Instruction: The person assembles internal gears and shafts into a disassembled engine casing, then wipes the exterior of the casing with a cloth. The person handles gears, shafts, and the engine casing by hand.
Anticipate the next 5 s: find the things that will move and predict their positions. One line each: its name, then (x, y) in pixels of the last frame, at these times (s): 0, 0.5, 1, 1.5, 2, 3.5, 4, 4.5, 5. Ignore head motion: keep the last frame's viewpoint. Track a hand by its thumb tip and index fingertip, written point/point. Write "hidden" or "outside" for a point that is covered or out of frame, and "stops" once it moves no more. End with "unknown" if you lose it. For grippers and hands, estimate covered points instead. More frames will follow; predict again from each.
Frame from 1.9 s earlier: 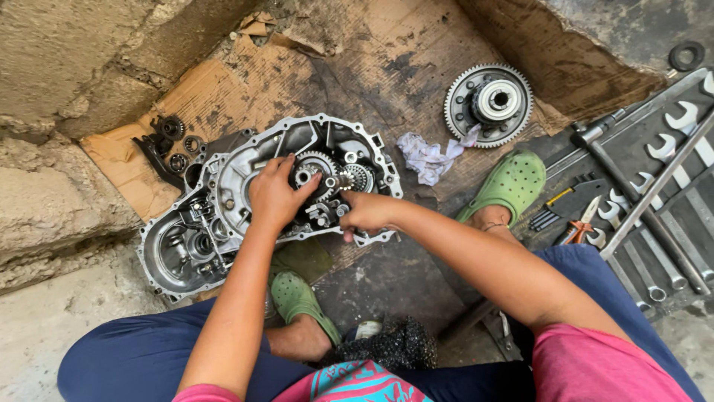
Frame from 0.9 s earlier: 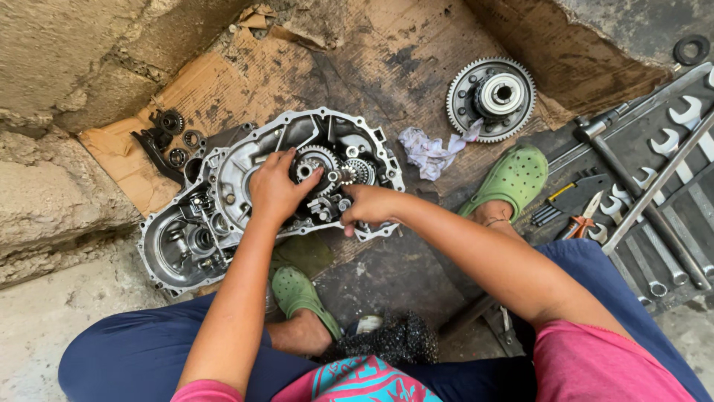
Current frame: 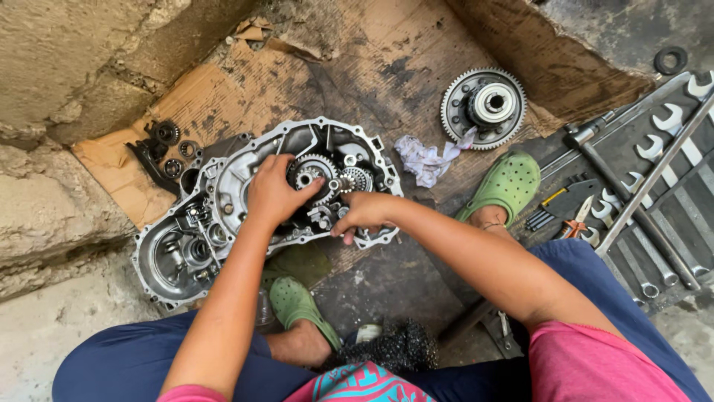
aluminium gearbox casing half: (305, 182) (305, 182) (305, 182) (305, 182) (305, 182) (292, 183) (284, 188) (290, 185) (293, 182)
left hand: (321, 184)/(292, 158) (293, 197)/(332, 156) (296, 208)/(335, 163) (297, 207)/(335, 162) (286, 201)/(285, 146) (266, 210)/(251, 182) (264, 213)/(250, 187) (278, 222)/(265, 198) (282, 225)/(272, 201)
right hand: (337, 234)/(340, 209) (340, 233)/(345, 198) (338, 238)/(349, 200) (337, 235)/(349, 198) (364, 217)/(358, 195) (315, 134)/(335, 163) (324, 109)/(329, 138) (315, 108)/(327, 135) (304, 114)/(320, 137)

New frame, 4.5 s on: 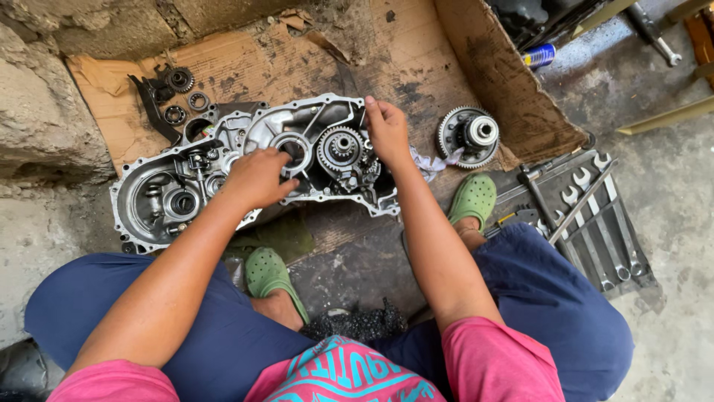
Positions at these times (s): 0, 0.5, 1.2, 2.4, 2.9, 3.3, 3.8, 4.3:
left hand: (294, 185)/(286, 161) (292, 192)/(285, 169) (318, 158)/(327, 165) (332, 160)/(338, 165) (308, 142)/(320, 161) (313, 139)/(332, 164) (307, 144)/(321, 162) (315, 142)/(343, 151)
right hand: (367, 92)/(365, 119) (359, 93)/(362, 118) (361, 97)/(363, 119) (358, 169)/(362, 166) (354, 165)/(357, 163) (365, 172)/(366, 169) (381, 171)/(383, 182) (373, 178)/(383, 174)

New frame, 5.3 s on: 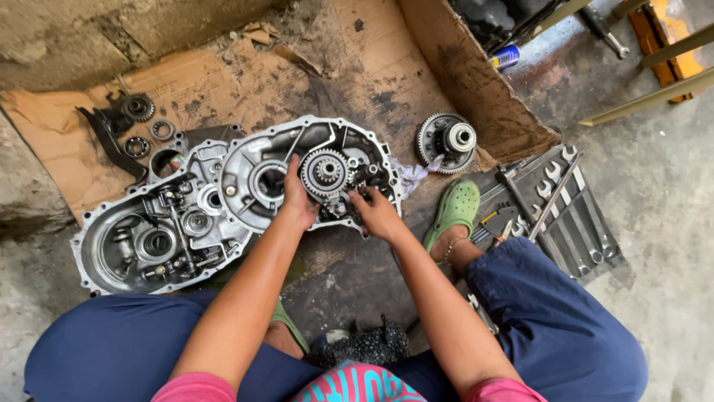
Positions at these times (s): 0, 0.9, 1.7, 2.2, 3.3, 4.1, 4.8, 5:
aluminium gearbox casing half: (308, 174) (308, 174) (308, 174) (308, 174) (308, 174) (310, 173) (313, 184) (318, 185)
steel gear and shaft cluster: (327, 173) (330, 174) (332, 176) (333, 175) (329, 174) (369, 105) stops
left hand: (292, 156)/(326, 161) (304, 185)/(324, 142) (303, 197)/(331, 167) (306, 200)/(329, 167) (307, 197)/(329, 162) (282, 183)/(253, 157) (227, 167)/(224, 173) (230, 176)/(240, 185)
right hand: (350, 194)/(359, 190) (341, 192)/(363, 177) (344, 199)/(365, 181) (345, 198)/(367, 176) (344, 196)/(362, 188) (358, 200)/(369, 209) (403, 186)/(400, 198) (403, 185)/(410, 194)

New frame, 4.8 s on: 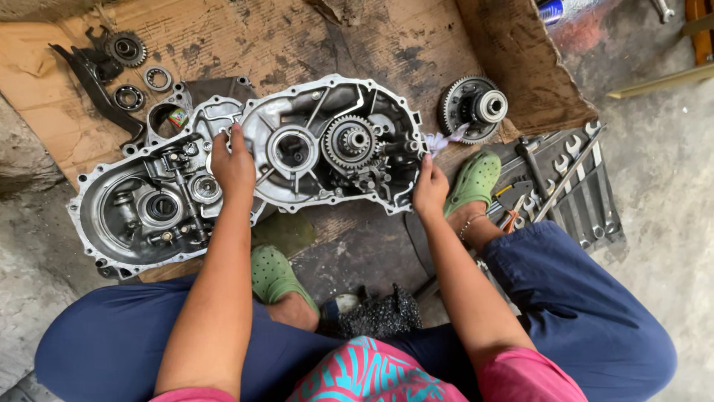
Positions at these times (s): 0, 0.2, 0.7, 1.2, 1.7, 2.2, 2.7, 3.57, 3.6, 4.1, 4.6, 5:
aluminium gearbox casing half: (328, 145) (335, 146) (342, 138) (356, 100) (365, 91) (370, 96) (369, 86) (366, 94) (366, 93) (366, 101) (333, 168) (333, 160)
left hand: (234, 121)/(229, 127) (237, 132)/(247, 142) (253, 126)/(243, 126) (276, 62)/(255, 51) (294, 29)/(272, 9) (294, 17)/(277, 6) (311, 114)/(332, 128) (324, 136)/(361, 136) (324, 135)/(363, 134) (323, 141)/(361, 135) (285, 214)/(314, 208) (286, 208)/(319, 201)
right hand: (426, 152)/(418, 164) (426, 151)/(430, 161) (428, 142)/(429, 154) (429, 103)/(434, 125) (423, 96)/(426, 110) (445, 80)/(448, 91) (405, 100)/(428, 94) (348, 87)/(376, 63) (347, 89)/(374, 63) (349, 96)/(367, 71) (327, 151)/(334, 126) (326, 134)/(335, 129)

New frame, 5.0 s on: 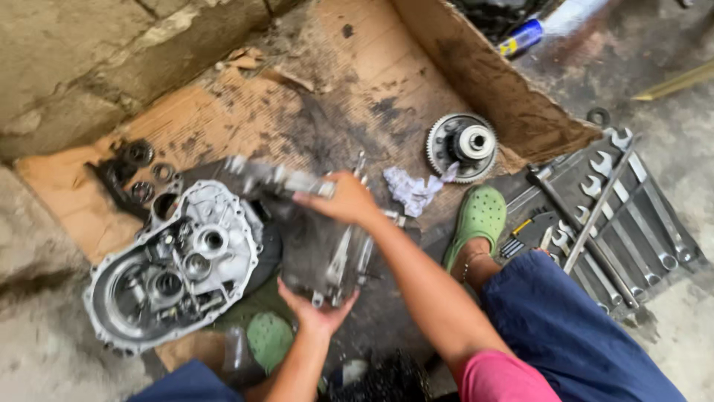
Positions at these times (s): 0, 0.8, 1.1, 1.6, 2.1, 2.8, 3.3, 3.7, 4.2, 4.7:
aluminium gearbox casing half: (318, 223) (338, 171) (338, 166) (339, 165) (357, 159) (329, 179) (338, 181) (330, 167) (320, 146) (307, 150)
left hand: (279, 275)/(320, 261) (300, 229)/(331, 267) (303, 217)/(314, 229) (313, 210)/(324, 221) (322, 180)/(295, 178) (298, 104)/(261, 114) (293, 105)/(257, 120) (257, 100)/(232, 124) (223, 94)/(200, 123) (204, 122)/(192, 152)
right hand: (298, 203)/(315, 194) (344, 105)/(344, 106) (348, 100)/(367, 109) (343, 137)/(375, 113) (360, 137)/(402, 110) (396, 164)/(396, 154) (421, 221)/(399, 203) (418, 200)/(403, 188) (418, 142)/(406, 133) (398, 131)/(395, 135)

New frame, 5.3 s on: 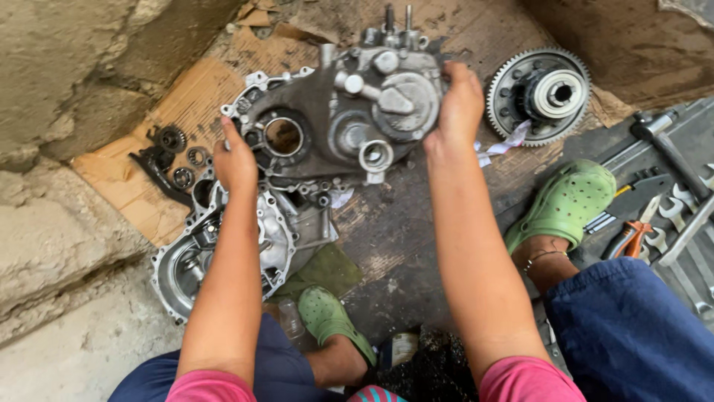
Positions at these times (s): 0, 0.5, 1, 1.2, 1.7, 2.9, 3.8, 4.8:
aluminium gearbox casing half: (337, 112) (375, 137) (402, 158) (402, 149) (398, 155) (404, 145) (389, 148) (388, 144)
crumpled white cloth: (494, 147) (494, 147) (494, 147) (494, 147) (494, 147) (494, 147) (514, 223) (499, 241)
left hand: (224, 112)/(222, 140) (274, 135)/(262, 153) (301, 181)/(288, 190) (306, 180)/(293, 192) (315, 175)/(290, 162) (332, 148)/(308, 157) (319, 158)/(302, 170) (321, 157)/(302, 166)
right hand: (451, 61)/(445, 65) (483, 64)/(471, 69) (496, 109)/(494, 112) (502, 96)/(493, 93) (497, 90)/(492, 93) (494, 156)/(507, 148) (524, 175)/(514, 177) (486, 155)/(515, 148)

